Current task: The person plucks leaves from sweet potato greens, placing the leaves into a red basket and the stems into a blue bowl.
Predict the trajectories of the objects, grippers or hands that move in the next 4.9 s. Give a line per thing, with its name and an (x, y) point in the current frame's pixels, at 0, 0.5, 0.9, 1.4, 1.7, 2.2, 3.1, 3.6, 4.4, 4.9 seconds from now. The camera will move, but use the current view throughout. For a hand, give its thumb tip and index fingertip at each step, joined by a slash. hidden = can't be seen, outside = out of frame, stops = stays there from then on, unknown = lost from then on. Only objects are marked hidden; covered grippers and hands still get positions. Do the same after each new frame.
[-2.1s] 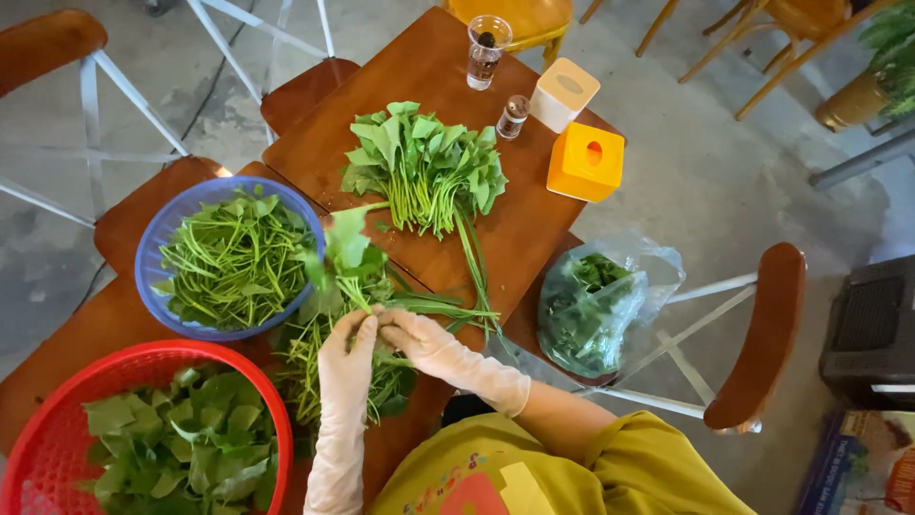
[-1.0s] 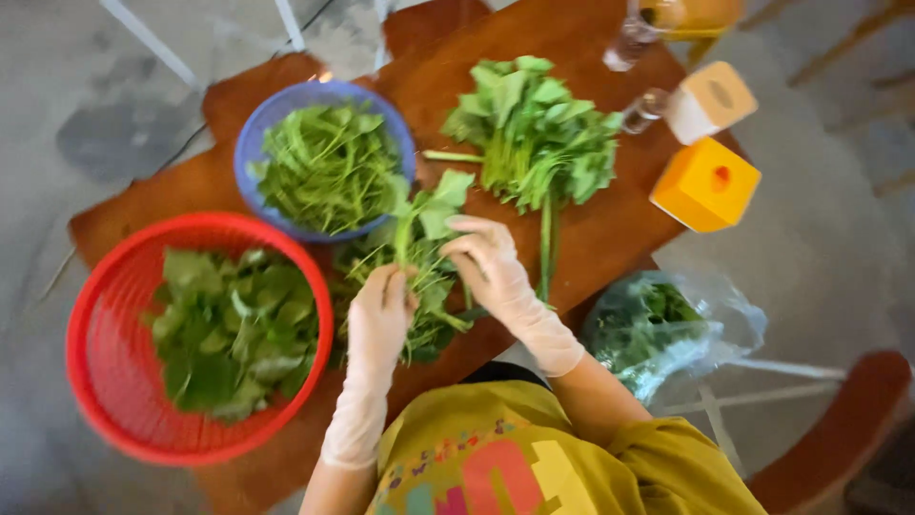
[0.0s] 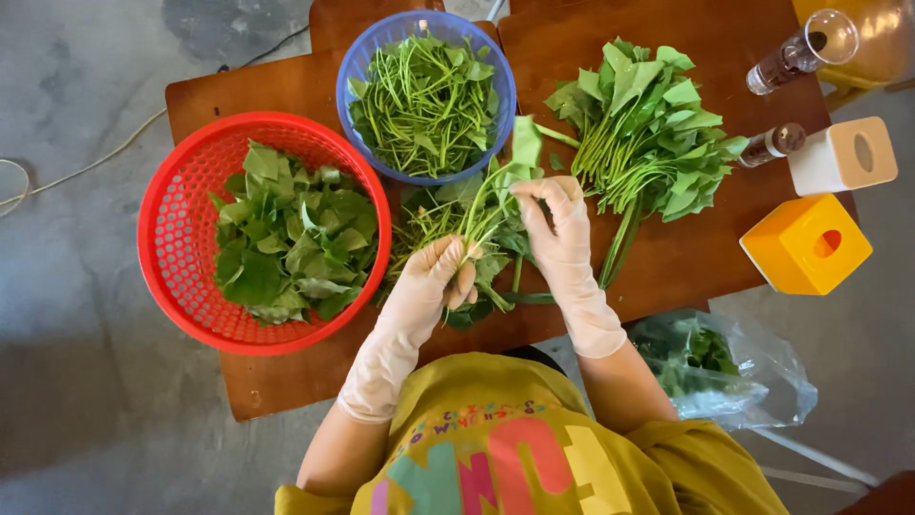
sweet potato sprig: (482, 212) (476, 211) (478, 215) (470, 229) (468, 232) (473, 227) (454, 232) (463, 220) hidden hidden
left hand: (458, 244)/(477, 258) (451, 244)/(470, 257) (455, 249)/(472, 265) (445, 257)/(461, 270) (440, 251)/(454, 259) (453, 257)/(448, 252) (450, 247)/(442, 244) (465, 243)/(456, 243) (468, 273)/(454, 257) (458, 271)/(445, 256)
right hand: (522, 202)/(518, 193) (555, 189)/(546, 185) (500, 211)/(500, 190) (544, 179)/(536, 183) (545, 201)/(548, 191) (523, 197)/(521, 188) (469, 240)/(463, 225) (473, 232)/(471, 225) (377, 193)/(371, 173) (382, 169)/(371, 166)

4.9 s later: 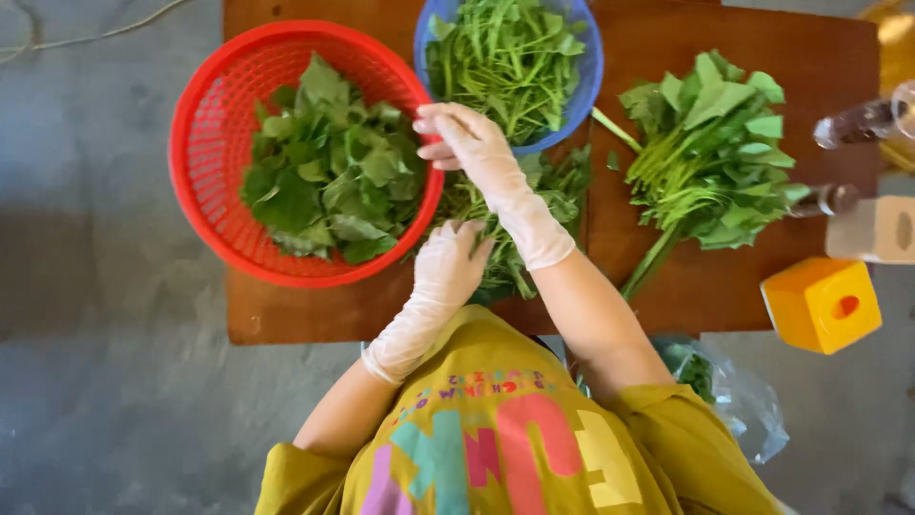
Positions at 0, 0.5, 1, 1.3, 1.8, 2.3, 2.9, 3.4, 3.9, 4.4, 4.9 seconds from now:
sweet potato sprig: hidden hidden (677, 140) (673, 127) (597, 99) (529, 121) (524, 136) (522, 139) (524, 145) (532, 152) (541, 156)
left hand: (488, 242)/(478, 224) (492, 239)/(487, 219) (494, 240)/(489, 221) (494, 235)/(487, 217) (528, 207)/(529, 183) (514, 204)/(509, 190) (502, 208)/(494, 200) (497, 205)/(491, 201) (501, 210)/(496, 207) (502, 211)/(499, 208) (510, 213)/(507, 208)
right hand: (443, 116)/(428, 108) (653, 154)/(652, 154) (634, 177)/(639, 169) (650, 169)/(650, 158) (565, 222)/(564, 215) (515, 245)/(522, 232) (575, 180)/(572, 163) (578, 181)/(582, 172) (564, 169)/(562, 151) (568, 172)/(561, 169) (579, 155)/(559, 154)

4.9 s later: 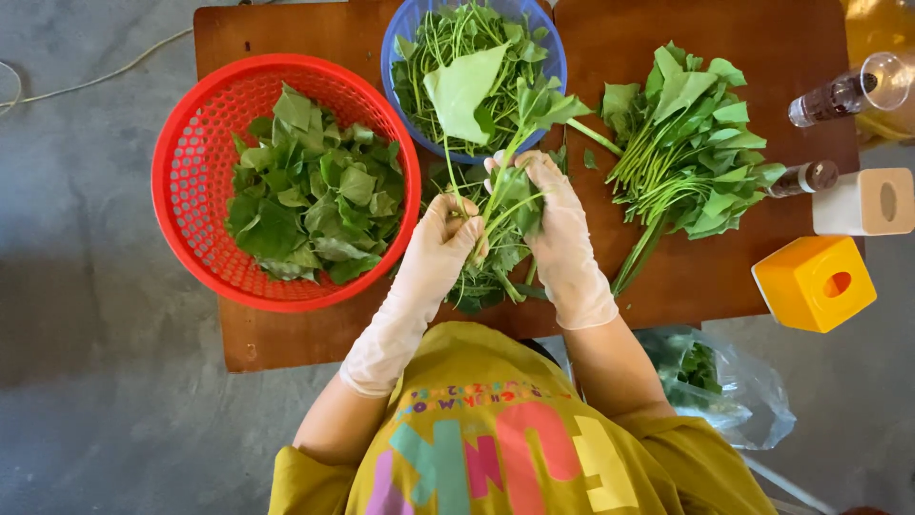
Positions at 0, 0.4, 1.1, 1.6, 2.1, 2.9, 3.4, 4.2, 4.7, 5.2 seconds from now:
sweet potato sprig: (500, 164) (493, 162) (494, 176) (472, 161) (476, 149) (471, 159) (412, 190) (257, 212) (328, 202) (432, 217)
left hand: (477, 220)/(474, 216) (470, 224)/(467, 222) (472, 229)/(466, 219) (464, 223)/(452, 207) (466, 223)/(464, 210) (434, 228)/(447, 222) (366, 244)/(371, 236) (259, 274)/(242, 268) (321, 248)/(324, 247) (415, 244)/(418, 247)
right hand: (535, 161)/(516, 162) (526, 179)/(525, 154) (534, 174)/(539, 162) (631, 133)/(622, 132) (532, 189)/(532, 174) (561, 144)/(559, 147) (443, 162)/(442, 155) (341, 138)/(338, 133) (365, 185)/(345, 178) (445, 209)/(437, 201)

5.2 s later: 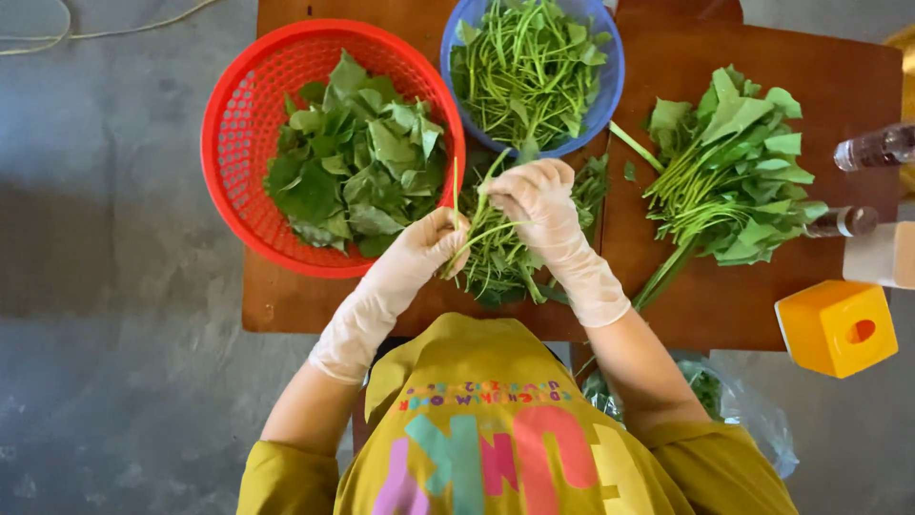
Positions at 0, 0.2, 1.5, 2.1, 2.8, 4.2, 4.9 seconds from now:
sweet potato sprig: (482, 207) (511, 208) hidden hidden hidden hidden hidden
sweet potato sprig: hidden hidden hidden hidden (692, 157) (512, 165) (508, 167)
left hand: (463, 232)/(465, 235) (498, 225)/(499, 227) (511, 245)/(509, 218) (509, 252)/(506, 242) (507, 254)/(502, 243) (505, 237)/(496, 232) (503, 241)/(496, 237)
right hand: (494, 201)/(490, 192) (528, 195)/(530, 187) (572, 157)/(565, 135) (655, 170)/(668, 170) (671, 172)/(673, 180) (689, 134)/(690, 134) (670, 143)/(661, 147)

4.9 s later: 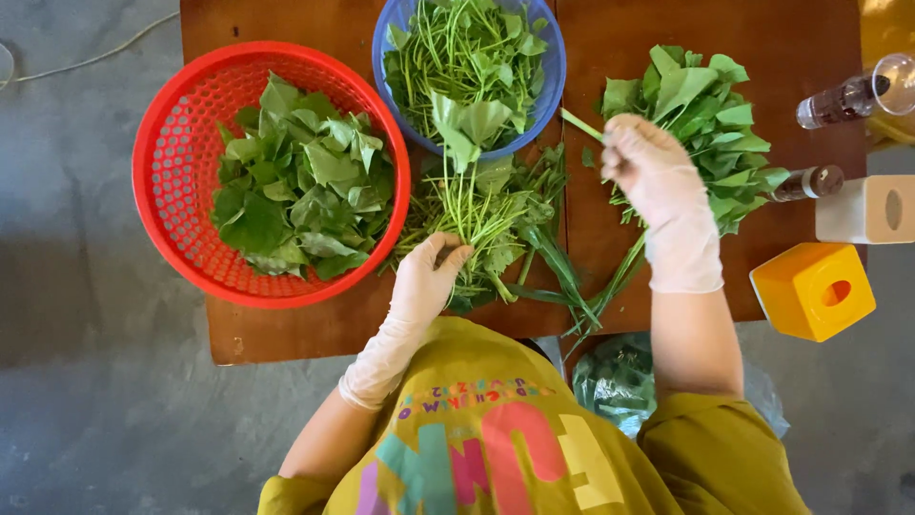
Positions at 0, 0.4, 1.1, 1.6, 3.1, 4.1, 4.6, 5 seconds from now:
sweet potato sprig: (460, 175) (450, 173) (456, 177) (476, 183) (461, 182) (472, 177) (481, 180) (468, 171)
left hand: (467, 250)/(460, 246) (462, 246)/(461, 245) (463, 247)/(458, 243) (475, 252)/(469, 249) (463, 245)/(472, 246) (472, 244)/(476, 242) (466, 251)/(470, 246) (451, 238)/(458, 234)
right hand: (618, 128)/(609, 133) (496, 230)/(496, 222) (526, 227)/(510, 208) (555, 222)/(523, 198) (544, 224)/(527, 203) (541, 219)/(530, 200) (535, 189)/(527, 167) (549, 187)/(543, 183)

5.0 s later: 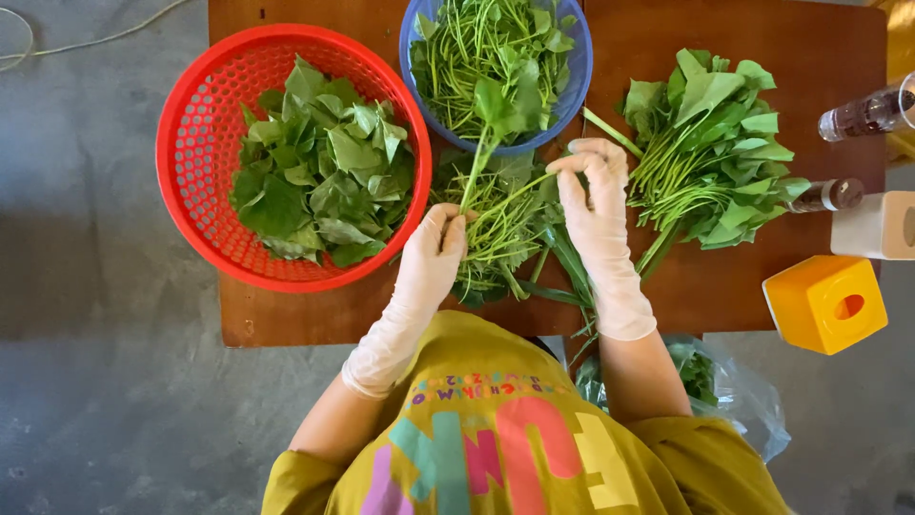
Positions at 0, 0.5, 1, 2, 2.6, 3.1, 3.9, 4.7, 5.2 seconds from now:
sweet potato sprig: (483, 157) (485, 173) (498, 173) (427, 196) (316, 211) (290, 225) (434, 194) (470, 198) (486, 189)
left hand: (463, 223)/(470, 220) (452, 224)/(445, 211) (465, 228)/(458, 214) (397, 230)/(418, 240) (299, 270)/(321, 276) (287, 278)/(312, 278) (412, 232)/(397, 228) (462, 225)/(453, 218) (468, 212)/(469, 219)
right hand: (562, 176)/(557, 172) (545, 167)/(545, 143) (532, 174)/(529, 169) (481, 188)/(481, 169) (360, 180)/(364, 180) (342, 176)/(329, 156) (433, 215)/(404, 206) (470, 221)/(462, 212) (480, 212)/(473, 206)

